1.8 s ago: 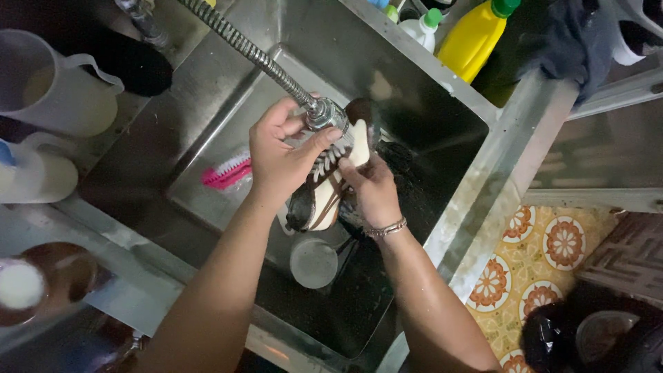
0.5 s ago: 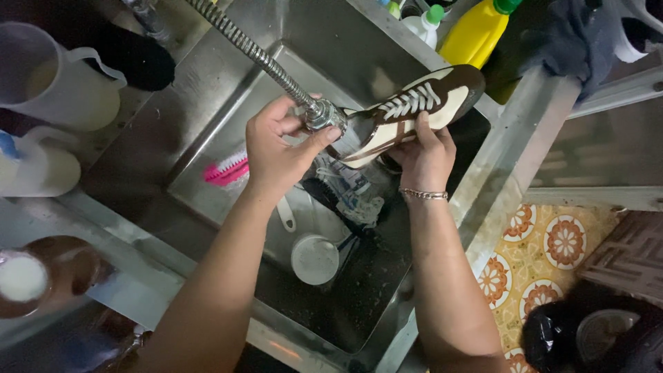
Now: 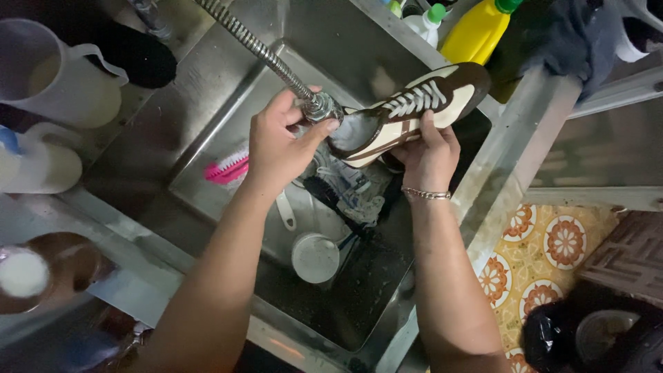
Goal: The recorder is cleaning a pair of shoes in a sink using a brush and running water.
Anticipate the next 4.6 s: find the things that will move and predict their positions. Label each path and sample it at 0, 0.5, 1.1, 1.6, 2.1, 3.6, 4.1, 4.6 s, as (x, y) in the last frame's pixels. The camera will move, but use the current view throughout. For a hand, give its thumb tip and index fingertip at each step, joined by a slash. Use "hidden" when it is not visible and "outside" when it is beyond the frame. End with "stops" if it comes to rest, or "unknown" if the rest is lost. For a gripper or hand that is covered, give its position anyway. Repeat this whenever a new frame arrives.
brown and cream sneaker: (409, 113) (390, 113) (359, 139) (403, 118) (379, 132) (375, 140) (380, 139) (373, 147)
chrome faucet spray head on flexible hose: (320, 107) (326, 105) (319, 103) (330, 107) (327, 109) (326, 120) stops
left hand: (334, 123)/(320, 93) (336, 122)/(326, 90) (329, 123)/(320, 89) (338, 127)/(326, 91) (340, 130)/(326, 92) (333, 145)/(323, 105) (335, 140)/(325, 104) (337, 137)/(327, 104)
right hand: (429, 113)/(422, 111) (401, 119)/(407, 113) (385, 144)/(384, 117) (431, 117)/(417, 116) (407, 122)/(391, 114) (406, 121)/(381, 117) (411, 117)/(382, 110) (409, 108)/(367, 114)

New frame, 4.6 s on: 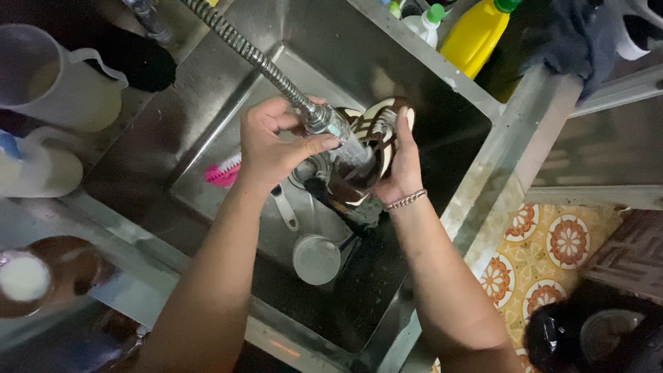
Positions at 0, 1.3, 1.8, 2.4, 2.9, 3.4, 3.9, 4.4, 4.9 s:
brown and cream sneaker: (371, 148) (368, 148) (349, 164) (343, 176) (344, 171) (355, 157) (360, 148) (377, 136) (395, 130)
chrome faucet spray head on flexible hose: (323, 120) (326, 119) (328, 110) (326, 105) (326, 116) stops
left hand: (335, 139)/(324, 106) (334, 136)/(324, 105) (336, 126)/(329, 92) (336, 121)/(326, 88) (335, 131)/(324, 99) stops
right hand: (406, 110)/(365, 116) (398, 110)/(364, 116) (386, 112)/(348, 120) (370, 118)/(333, 134) (354, 141)/(344, 139) (362, 127)/(356, 129) (369, 124)/(368, 119) (394, 115)/(393, 113) (415, 114)/(416, 108)

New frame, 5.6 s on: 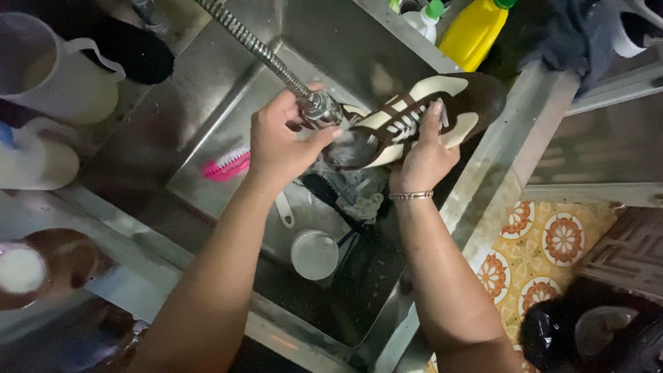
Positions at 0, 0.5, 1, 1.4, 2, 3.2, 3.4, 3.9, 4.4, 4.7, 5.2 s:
brown and cream sneaker: (411, 120) (389, 121) (364, 127) (366, 130) (360, 130) (375, 131) (400, 114) (381, 118) (379, 119) (369, 127) (358, 131)
chrome faucet spray head on flexible hose: (320, 108) (298, 108) (298, 108) (298, 108) (298, 108) (298, 108) (312, 110) (317, 113) stops
left hand: (336, 131)/(324, 89) (341, 141)/(324, 123) (304, 140)/(309, 133) (309, 139)/(317, 133) (304, 138)/(311, 139) (289, 110)/(298, 116) (299, 107)/(311, 108) (304, 106)/(317, 109) (303, 103)/(315, 108) stops
right hand: (436, 106)/(433, 102) (414, 111)/(401, 103) (386, 118)/(367, 116) (381, 122)/(359, 122) (373, 120)/(358, 120) (379, 128)/(390, 116) (394, 115)/(416, 92) (398, 106)/(400, 104) (396, 106)/(394, 108) (391, 108)/(388, 110) (377, 113)/(373, 117)

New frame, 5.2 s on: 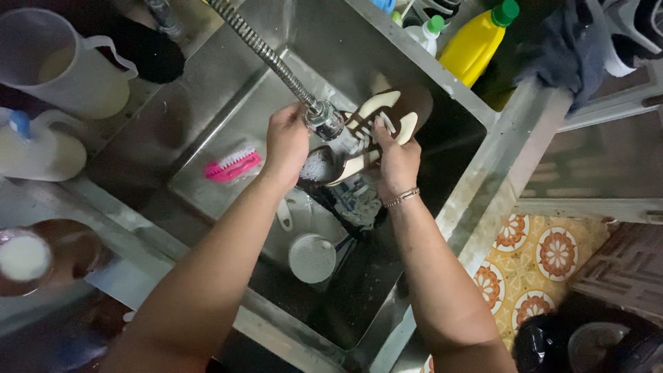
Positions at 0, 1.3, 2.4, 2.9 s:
brown and cream sneaker: (360, 137) (348, 146) (388, 122) (374, 133)
chrome faucet spray head on flexible hose: (324, 118) (324, 118) (315, 118) (305, 106)
left hand: (312, 106)/(322, 116) (311, 107)/(325, 114) (304, 111)/(316, 121) (315, 123)/(336, 131)
right hand: (379, 120)/(375, 124) (359, 128)/(356, 133) (402, 116)/(406, 111) (373, 145)/(393, 120)

